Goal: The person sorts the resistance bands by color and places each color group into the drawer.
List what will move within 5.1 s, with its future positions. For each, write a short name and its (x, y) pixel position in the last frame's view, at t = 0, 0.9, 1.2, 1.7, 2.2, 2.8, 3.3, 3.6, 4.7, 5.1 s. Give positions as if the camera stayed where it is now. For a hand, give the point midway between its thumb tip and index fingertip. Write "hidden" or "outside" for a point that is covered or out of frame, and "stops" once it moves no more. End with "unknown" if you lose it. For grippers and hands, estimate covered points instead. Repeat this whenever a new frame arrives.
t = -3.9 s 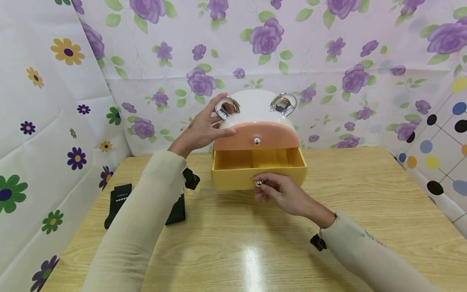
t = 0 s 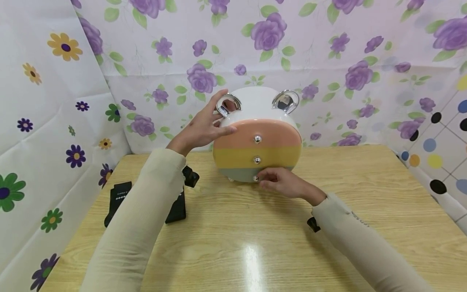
gray-green drawer: (255, 175) (256, 175) (255, 175) (256, 176) (256, 179) (259, 189) (260, 192) stops
right hand: (255, 181) (251, 180) (251, 180) (252, 181) (253, 187) (256, 206) (256, 214) (256, 214) (294, 94) (285, 91)

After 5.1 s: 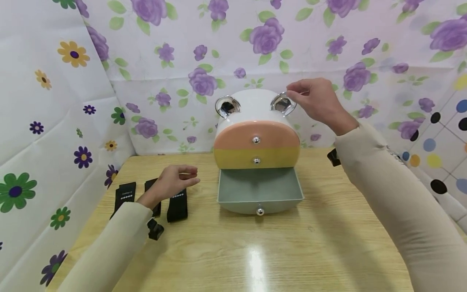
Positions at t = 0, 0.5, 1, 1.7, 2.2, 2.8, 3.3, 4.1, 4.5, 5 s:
black resistance band: (178, 204) (178, 204) (178, 204) (181, 201) (187, 192) (200, 171) (222, 175) (247, 185) (255, 189) (255, 186)
left hand: (197, 173) (179, 193) (170, 184) (175, 183) (181, 171) (189, 153) (210, 155) (236, 170) (245, 177) (242, 175)

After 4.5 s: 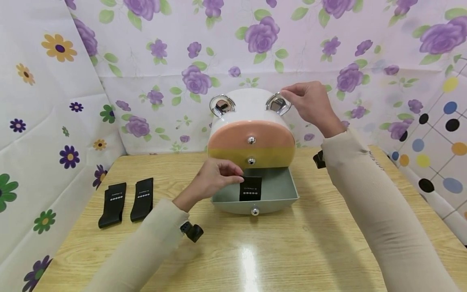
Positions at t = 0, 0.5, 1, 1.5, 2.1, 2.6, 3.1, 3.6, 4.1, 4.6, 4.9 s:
black resistance band: (142, 199) (142, 199) (142, 199) (142, 199) (142, 199) (142, 199) (142, 199) (148, 200) (152, 205) (161, 196) (169, 189)
left hand: (240, 177) (237, 176) (216, 171) (183, 169) (156, 174) (146, 176) (138, 179) (145, 185) (150, 189) (161, 177) (168, 170)

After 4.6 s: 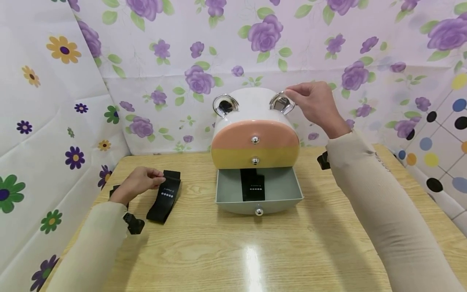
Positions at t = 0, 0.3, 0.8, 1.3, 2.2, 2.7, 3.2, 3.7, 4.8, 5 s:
black resistance band: (166, 197) (174, 190) (190, 175) (207, 163) (237, 176) (236, 180) (239, 183) stops
left hand: (165, 177) (172, 170) (184, 161) (197, 151) (225, 163) (225, 170) (229, 176) (220, 170) (156, 168) (147, 170)

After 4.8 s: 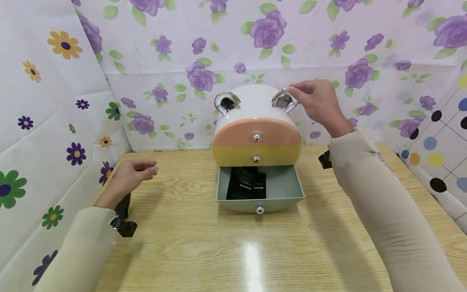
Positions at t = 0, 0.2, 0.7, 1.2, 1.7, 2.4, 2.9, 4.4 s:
black resistance band: (123, 206) (123, 206) (123, 206) (123, 206) (119, 201) (124, 202) (134, 199) (184, 167)
left hand: (157, 165) (148, 167) (131, 174) (119, 182) (114, 189) (118, 200) (131, 193) (175, 163)

